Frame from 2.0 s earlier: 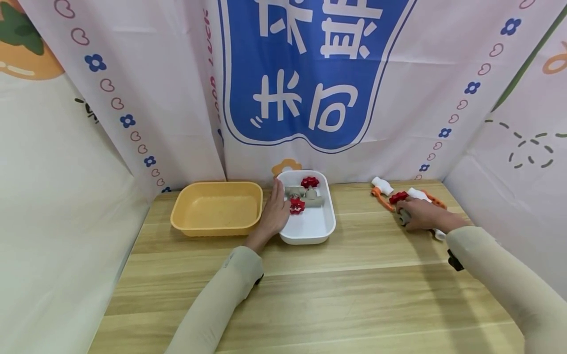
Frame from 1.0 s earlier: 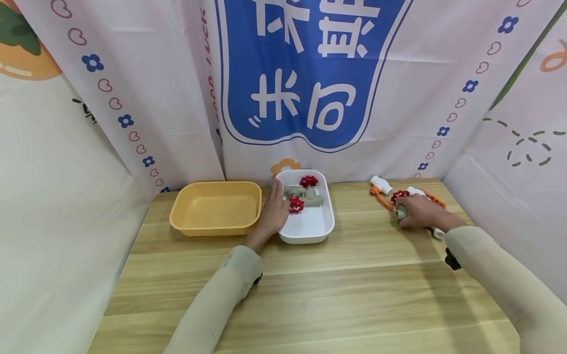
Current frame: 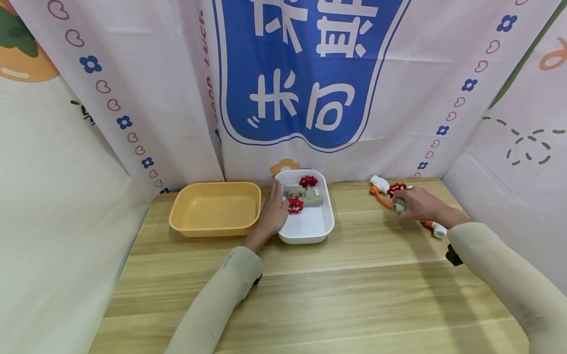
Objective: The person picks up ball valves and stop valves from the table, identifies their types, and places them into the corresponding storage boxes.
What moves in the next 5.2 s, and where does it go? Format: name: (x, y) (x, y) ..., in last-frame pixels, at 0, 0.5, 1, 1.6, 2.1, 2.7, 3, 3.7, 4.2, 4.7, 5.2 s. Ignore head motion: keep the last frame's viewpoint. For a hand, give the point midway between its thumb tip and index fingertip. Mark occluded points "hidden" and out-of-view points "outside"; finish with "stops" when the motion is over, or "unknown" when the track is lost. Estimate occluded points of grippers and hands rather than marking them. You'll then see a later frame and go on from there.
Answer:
gray stop valve with red handwheel: (400, 199) (389, 198) (377, 196) (364, 195) (352, 197) (338, 197) (331, 199) (316, 201) (309, 202) (305, 204) (302, 209)
right hand: (387, 212) (377, 210) (369, 210) (355, 209) (344, 209) (330, 210) (322, 213) (309, 214) (301, 212) (298, 214) (294, 217)

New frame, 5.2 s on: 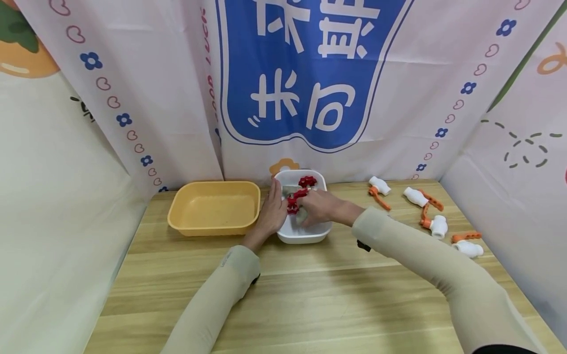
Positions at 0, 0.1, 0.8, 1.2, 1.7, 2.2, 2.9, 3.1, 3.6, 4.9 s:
right hand: (293, 217) (292, 216) (301, 206) (308, 199) (320, 190) (341, 181) (358, 178) (361, 179) (362, 183) (363, 185)

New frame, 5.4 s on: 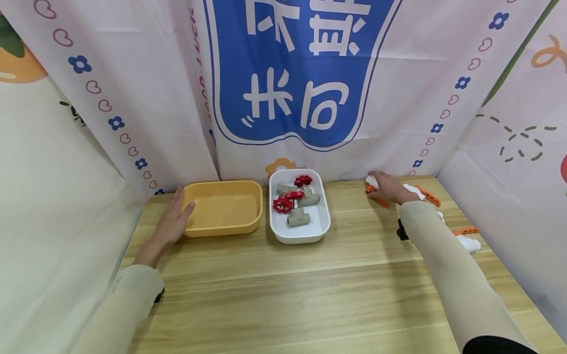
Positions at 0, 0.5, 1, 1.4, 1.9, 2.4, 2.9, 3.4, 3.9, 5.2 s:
white ball valve with orange lever: (374, 187) (373, 189) (372, 191) (373, 192) (370, 191) (370, 187) (361, 180) (347, 177) (332, 177) (284, 175)
right hand: (360, 184) (361, 188) (359, 192) (361, 194) (361, 193) (359, 188) (350, 181) (336, 178) (320, 177) (271, 177)

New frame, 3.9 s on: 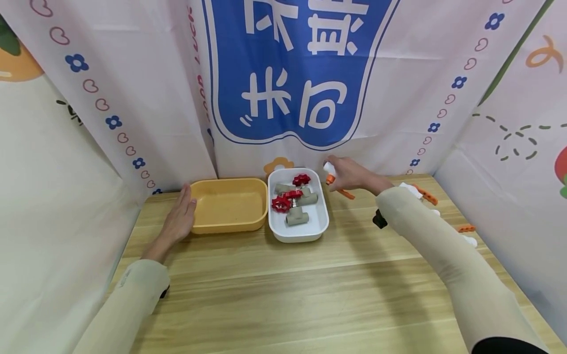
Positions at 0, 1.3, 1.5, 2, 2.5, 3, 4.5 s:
white ball valve with orange lever: (331, 175) (282, 174) (275, 175) (260, 181) (246, 184) (242, 188) (235, 199)
right hand: (318, 177) (270, 176) (264, 178) (248, 183) (234, 185) (232, 188) (222, 193)

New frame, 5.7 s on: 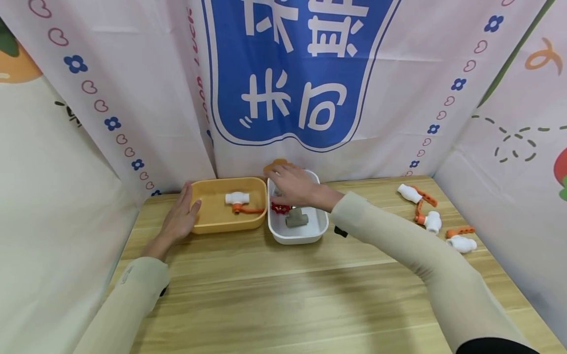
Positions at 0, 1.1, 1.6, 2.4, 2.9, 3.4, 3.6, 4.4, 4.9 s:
right hand: (259, 187) (306, 184) (330, 184) (364, 185) (376, 181) (388, 181) (390, 181) (398, 186) (398, 190)

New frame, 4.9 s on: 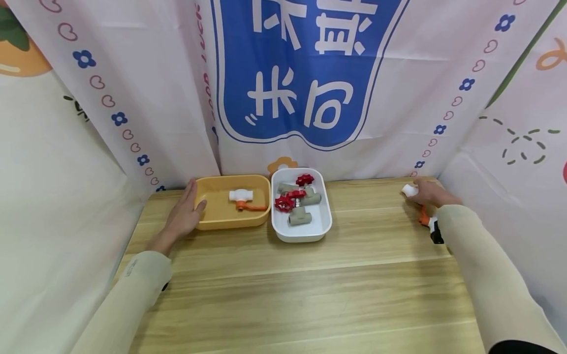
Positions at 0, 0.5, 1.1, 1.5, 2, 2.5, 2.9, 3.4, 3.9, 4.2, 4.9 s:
white ball valve with orange lever: (413, 192) (412, 192) (410, 194) (408, 192) (404, 186) (399, 181) (392, 178) (380, 174) (364, 173) (353, 172) (329, 173)
right hand: (403, 191) (402, 197) (400, 196) (396, 196) (393, 191) (387, 185) (379, 181) (369, 178) (352, 177) (342, 176) (318, 176)

